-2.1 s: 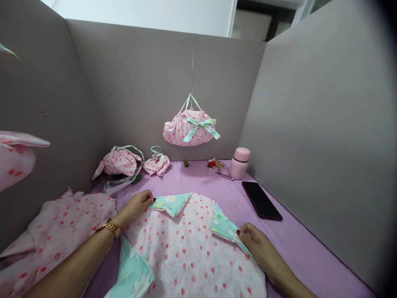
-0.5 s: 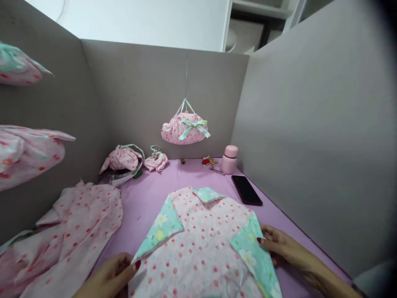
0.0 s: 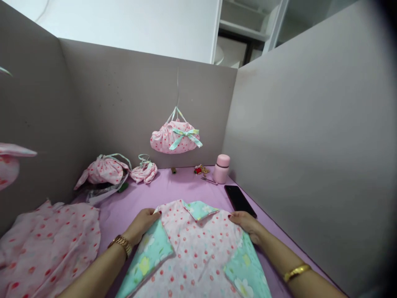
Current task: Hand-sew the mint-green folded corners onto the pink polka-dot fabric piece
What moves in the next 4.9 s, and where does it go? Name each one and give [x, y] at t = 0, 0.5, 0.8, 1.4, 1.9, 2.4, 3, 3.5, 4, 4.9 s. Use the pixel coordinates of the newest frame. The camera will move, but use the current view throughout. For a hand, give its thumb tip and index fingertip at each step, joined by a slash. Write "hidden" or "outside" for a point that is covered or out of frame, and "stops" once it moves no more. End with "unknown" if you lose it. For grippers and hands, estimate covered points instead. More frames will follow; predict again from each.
pink polka-dot fabric piece with mint-green folded corners: [195, 258] [173, 241] [170, 251] stops
sewing needle with thread: hidden hidden hidden hidden [209, 256] [209, 256] [209, 256] [211, 260] [215, 274] [220, 268]
right hand: [225, 214]/[223, 215] [200, 189]/[200, 186] [177, 198]/[177, 188] [172, 207]/[170, 195] [202, 195]/[199, 187] [207, 232]/[202, 216] [229, 259]/[222, 261] [215, 260]/[213, 263] [216, 270]/[216, 278] [220, 261]/[223, 271]

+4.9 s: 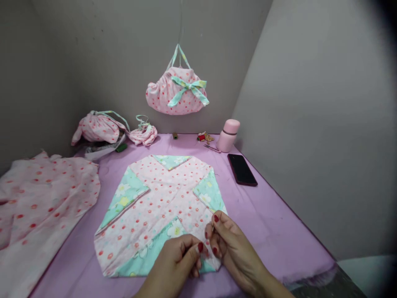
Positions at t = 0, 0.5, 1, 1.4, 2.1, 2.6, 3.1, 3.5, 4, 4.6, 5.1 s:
sewing needle with thread: [210, 223] [218, 217] [229, 224] [244, 221] [224, 226] [225, 229] [223, 230] [222, 233] [224, 232] [253, 215] [193, 263]
left hand: [204, 244]/[206, 264] [152, 256]/[162, 240] [203, 261]/[210, 247] [203, 268]/[209, 237] [221, 264]/[222, 231] [226, 231]/[241, 237] [225, 241]/[229, 258] [223, 245]/[225, 259] [222, 250]/[223, 266] [189, 248]/[197, 244] [162, 262]/[180, 261]
right hand: [212, 217]/[213, 225] [221, 217]/[221, 225] [234, 220]/[233, 227] [246, 219]/[245, 224] [227, 226]/[224, 230] [227, 227]/[224, 231] [224, 227]/[224, 237] [222, 228]/[224, 241] [226, 226]/[223, 233] [259, 217]/[256, 216] [200, 272]/[197, 268]

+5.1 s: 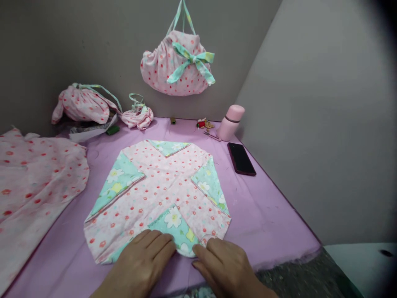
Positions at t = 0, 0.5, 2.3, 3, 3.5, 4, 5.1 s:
sewing needle with thread: [194, 252] [197, 248] [201, 242] [200, 244] [201, 244] [201, 244] hidden
left hand: [159, 250]/[178, 248] [199, 247]/[212, 254] unknown
right hand: [199, 258]/[195, 254] [208, 255]/[198, 246] [210, 247]/[208, 262] [214, 252]/[207, 258] [208, 244]/[203, 254] [204, 243]/[203, 253] unknown

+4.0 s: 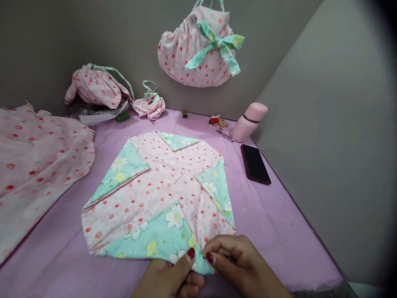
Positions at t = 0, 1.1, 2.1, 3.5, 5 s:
sewing needle with thread: [202, 254] hidden [270, 208] [197, 257] [194, 256]
left hand: [201, 248]/[198, 277] [204, 248]/[202, 265] [198, 249]/[194, 253] [196, 246]/[194, 252] [195, 249]/[197, 264]

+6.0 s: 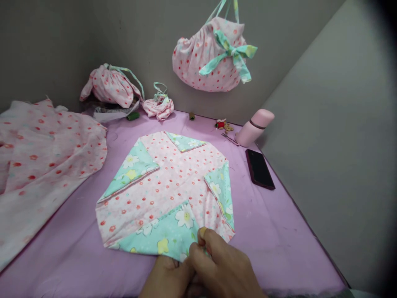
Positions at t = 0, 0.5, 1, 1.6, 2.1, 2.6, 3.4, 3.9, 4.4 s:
sewing needle with thread: [192, 251] [251, 214] [223, 233] [201, 253] [200, 251] [201, 253] [197, 248] [191, 250] [190, 250]
left hand: [214, 251]/[209, 271] [204, 245]/[198, 255] [204, 246]/[197, 255] [204, 244]/[200, 249] [202, 245]/[201, 253] [202, 244]/[201, 254] [203, 248]/[203, 258] [208, 254]/[198, 279] [204, 247]/[202, 259]
right hand: [200, 253]/[195, 259] [251, 214]/[249, 218] [226, 234]/[222, 245] [210, 255]/[204, 270] [207, 257]/[207, 271] [208, 252]/[205, 264] [206, 251]/[199, 251] [201, 255]/[196, 259] [198, 251]/[190, 259]

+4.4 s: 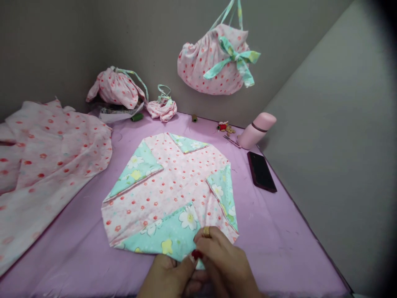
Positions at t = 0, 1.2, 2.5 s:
left hand: [209, 247]/[206, 259] [198, 242]/[196, 248] [200, 243]/[199, 249]
right hand: [203, 251]/[195, 259] [209, 254]/[200, 264] [203, 252]/[203, 264]

